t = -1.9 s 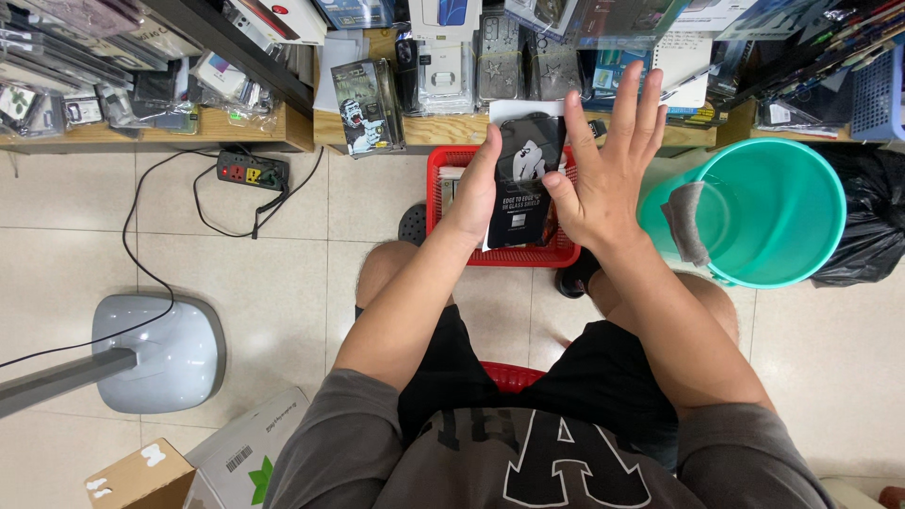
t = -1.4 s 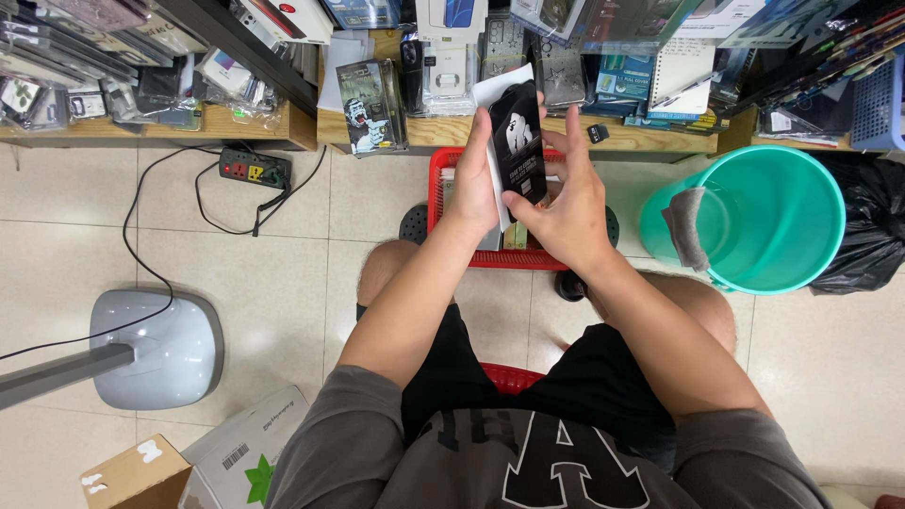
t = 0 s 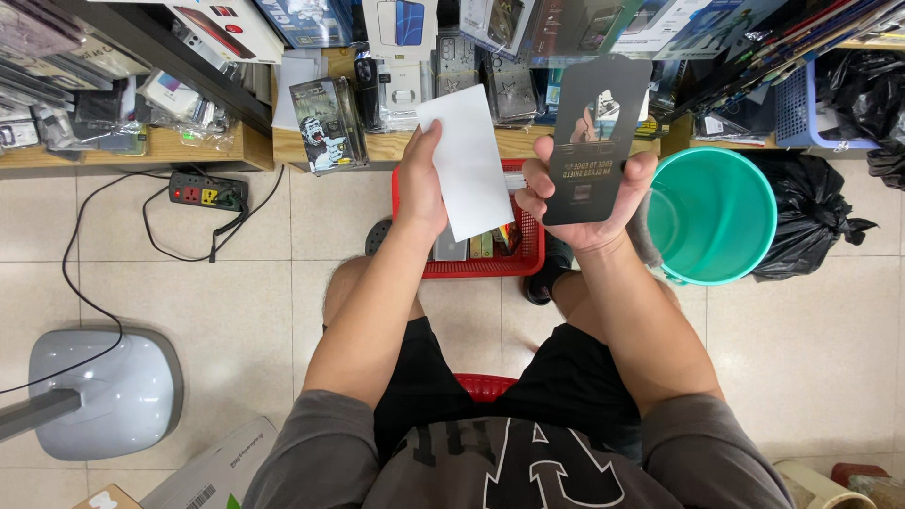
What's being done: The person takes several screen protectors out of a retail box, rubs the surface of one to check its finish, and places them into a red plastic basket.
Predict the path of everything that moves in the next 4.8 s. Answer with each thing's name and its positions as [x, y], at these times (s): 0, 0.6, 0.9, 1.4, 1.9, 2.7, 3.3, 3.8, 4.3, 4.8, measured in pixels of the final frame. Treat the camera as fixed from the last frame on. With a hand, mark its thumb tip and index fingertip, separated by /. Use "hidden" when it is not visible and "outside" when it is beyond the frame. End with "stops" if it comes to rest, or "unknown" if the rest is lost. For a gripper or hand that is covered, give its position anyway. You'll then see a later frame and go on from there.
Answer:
black glass screen protector: [594, 141] [568, 136] [559, 130] [592, 147] [609, 95] [554, 136] [564, 132] [522, 152] hidden hidden
white translucent sleeve: [467, 161] [477, 169] [476, 171] [477, 168] [498, 153] [508, 169] [508, 220] [504, 206] [492, 184] [449, 147]
holographic retail box: [505, 239] [505, 239] [505, 239] [505, 239] [505, 239] [505, 239] hidden hidden hidden [491, 226]
left hand: [444, 127]/[442, 111] [453, 127]/[476, 122] [459, 125]/[476, 124] [470, 127]/[475, 137] [508, 154]/[498, 157] [522, 162]/[521, 151] [529, 185]/[531, 177] [518, 161]/[507, 125] [485, 137]/[476, 120] [429, 128]/[420, 141]
right hand: [638, 170]/[569, 129] [616, 153]/[550, 107] [596, 167]/[555, 94] [634, 179]/[570, 124] [607, 120]/[639, 66] [551, 120]/[654, 72] [610, 108]/[607, 66] [549, 149]/[534, 141] [507, 173]/[502, 155] [482, 179]/[473, 180]

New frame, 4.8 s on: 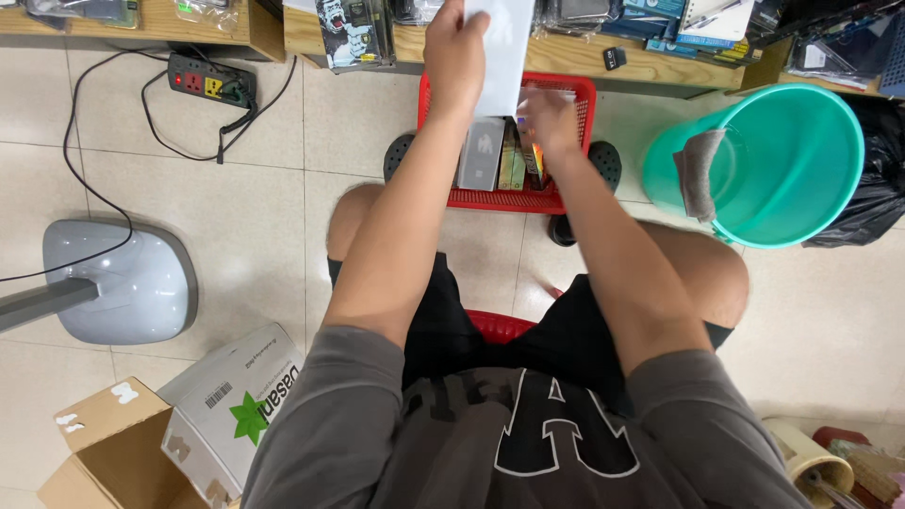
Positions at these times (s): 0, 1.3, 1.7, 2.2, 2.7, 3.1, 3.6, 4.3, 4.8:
white translucent sleeve: [501, 49] [451, 124] [452, 133] [448, 146] stops
white translucent sleeve: hidden [485, 138] [499, 141] [498, 139] [497, 142] [500, 140] [506, 80] [541, 65] [509, 65]
holographic retail box: [534, 156] [538, 133] [538, 133] [538, 133] [538, 133] [538, 133] hidden hidden hidden
left hand: [480, 20]/[467, 37] [445, 144]/[427, 117] [445, 130]/[425, 106] [485, 59]/[475, 38] [412, 273]/[397, 239] [425, 277]/[402, 234] [423, 218]/[408, 177] outside outside
right hand: [531, 95]/[520, 95] [473, 172]/[502, 133] [486, 170]/[520, 136] [488, 172]/[512, 142] [499, 154]/[516, 149] [514, 156]/[517, 153] [521, 88]/[518, 90] [549, 110]/[553, 95] [505, 142]/[504, 140]

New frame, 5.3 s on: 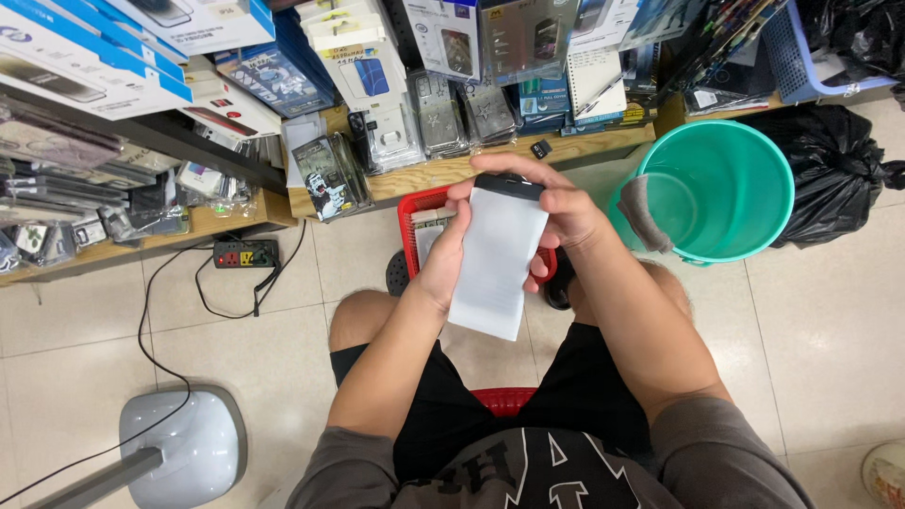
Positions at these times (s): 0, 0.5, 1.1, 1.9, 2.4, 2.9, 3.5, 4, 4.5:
black glass screen protector: [506, 189] [565, 170] [505, 216] [465, 226] [458, 218] [437, 210] [422, 200] [464, 224] [395, 194]
white translucent sleeve: [498, 263] [518, 289] [501, 300] [467, 291] [459, 282] [440, 278] [434, 268] [459, 289] [410, 265]
left hand: [468, 197]/[520, 208] [490, 229]/[568, 250] [465, 198]/[542, 211] [423, 178]/[492, 174] [428, 179]/[479, 173] [383, 165]/[436, 148] [370, 167]/[434, 141] [432, 180]/[478, 168] [345, 164]/[393, 132]
right hand: [559, 193]/[483, 155] [645, 116]/[570, 89] [559, 143]/[485, 137] [532, 165]/[476, 130] [499, 189]/[459, 149] [476, 225]/[439, 217] [465, 236]/[438, 234] [493, 203]/[456, 174] [446, 258]/[417, 253]

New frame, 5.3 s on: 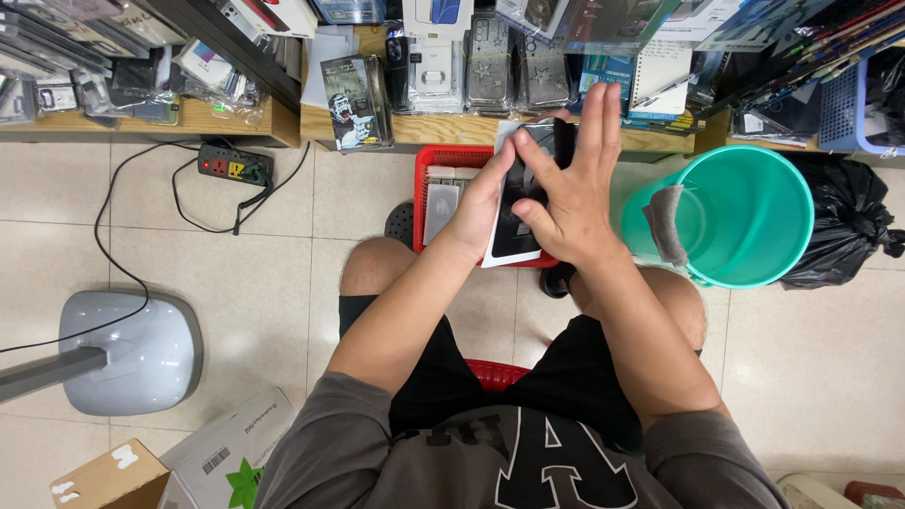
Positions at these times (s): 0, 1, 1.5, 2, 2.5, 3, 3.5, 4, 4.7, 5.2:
black glass screen protector: [526, 188] [521, 198] [476, 160] [504, 179] [465, 151] [454, 146] [448, 146] [457, 144] [485, 162] [526, 189]
white translucent sleeve: [501, 252] [488, 263] [442, 186] [480, 249] [437, 195] [424, 178] [419, 177] [428, 178] [474, 246] [492, 254]
left hand: [513, 138]/[560, 117] [500, 140]/[539, 137] [436, 103]/[484, 75] [473, 125]/[523, 100] [416, 100]/[466, 63] [395, 106]/[444, 62] [387, 109]/[432, 61] [397, 104]/[444, 60] [435, 113]/[487, 72] [495, 140]/[548, 114]
right hand: [523, 209]/[517, 135] [508, 240]/[498, 161] [472, 295]/[442, 245] [503, 233]/[493, 158] [481, 286]/[448, 237] [480, 267]/[453, 223] [484, 264]/[452, 239] [498, 252]/[461, 229] [515, 240]/[484, 194] [522, 235]/[507, 169]

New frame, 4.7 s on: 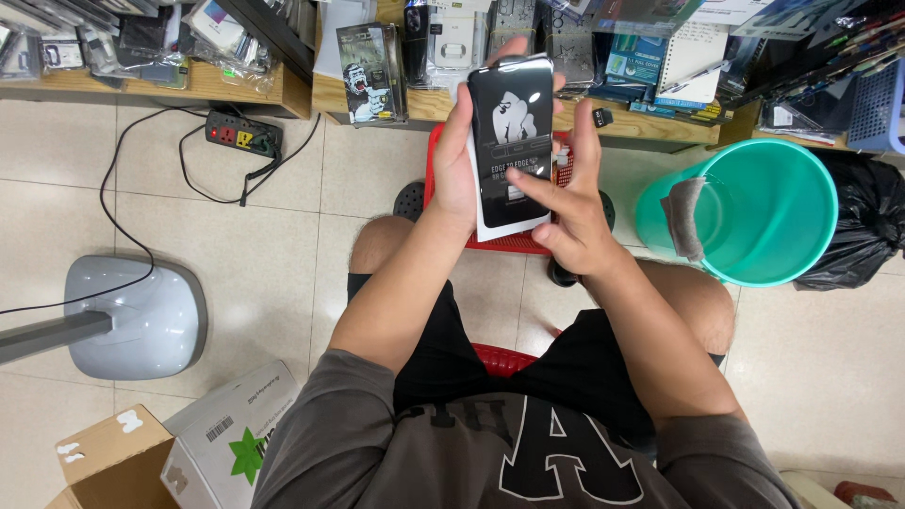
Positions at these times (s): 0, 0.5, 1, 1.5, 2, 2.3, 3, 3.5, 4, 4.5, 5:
black glass screen protector: [512, 143] [554, 173] [567, 188] [565, 182] [563, 174] [587, 181] [682, 156] [666, 153] [664, 160] [651, 157] [646, 154]
white translucent sleeve: [495, 230] [515, 240] [535, 204] [534, 200] [542, 159] [551, 170] [511, 152] [516, 153] [522, 156] stops
left hand: [464, 86]/[520, 45] [528, 119]/[586, 93] [556, 135]/[603, 108] [552, 128]/[596, 102] [552, 130]/[566, 83] [556, 125]/[582, 84] [514, 99]/[534, 74] [518, 103]/[540, 79] [525, 104]/[547, 82] stops
right hand: [538, 227]/[507, 176] [545, 221]/[534, 151] [560, 208]/[565, 119] [557, 199]/[569, 114] [537, 184]/[611, 92] [588, 167]/[632, 80] [765, 109]/[730, 48] [755, 113]/[718, 51] [747, 114]/[715, 56] [725, 109]/[687, 62] [705, 106]/[669, 80]

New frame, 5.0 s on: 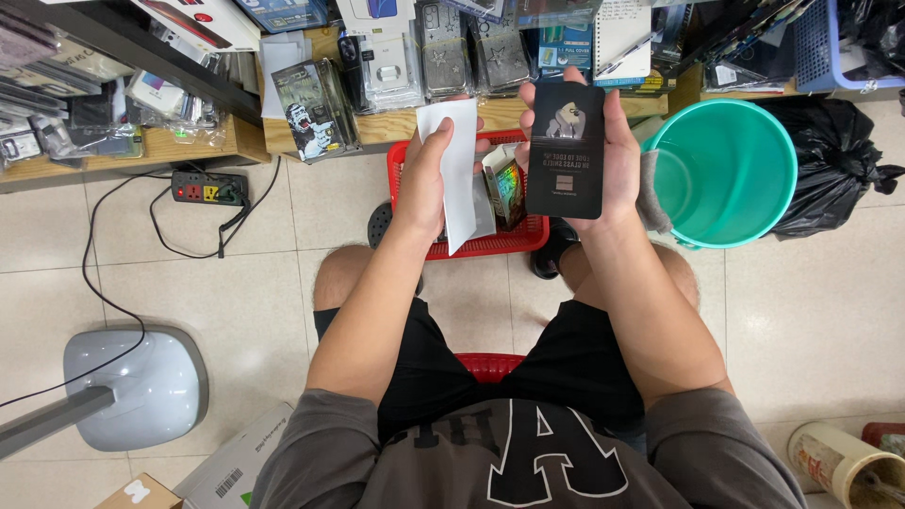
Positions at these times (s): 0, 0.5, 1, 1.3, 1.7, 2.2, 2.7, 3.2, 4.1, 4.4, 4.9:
black glass screen protector: [566, 148] [573, 153] [597, 134] [615, 109] [587, 112] [585, 110] [567, 116] [538, 124] hidden hidden hidden
white translucent sleeve: [454, 173] [455, 174] [479, 154] [491, 153] [500, 158] [503, 158] [502, 159] [499, 195] [466, 154] [477, 123] [466, 102]
left hand: [447, 123]/[464, 101] [450, 124]/[466, 108] [481, 139]/[488, 134] [499, 152]/[496, 146] [500, 154]/[501, 146] [495, 153]/[500, 150] [493, 155]/[496, 157] [526, 167]/[524, 162] [465, 110]/[463, 112] [438, 96]/[453, 93] [437, 98]/[441, 100]
right hand: [608, 93]/[569, 74] [631, 97]/[583, 52] [668, 85]/[631, 33] [697, 70]/[671, 23] [666, 74]/[638, 52] [649, 74]/[653, 57] [635, 77]/[638, 61] [602, 96]/[579, 59] [484, 176]/[476, 168] [494, 148]/[487, 141] [499, 142]/[492, 138]

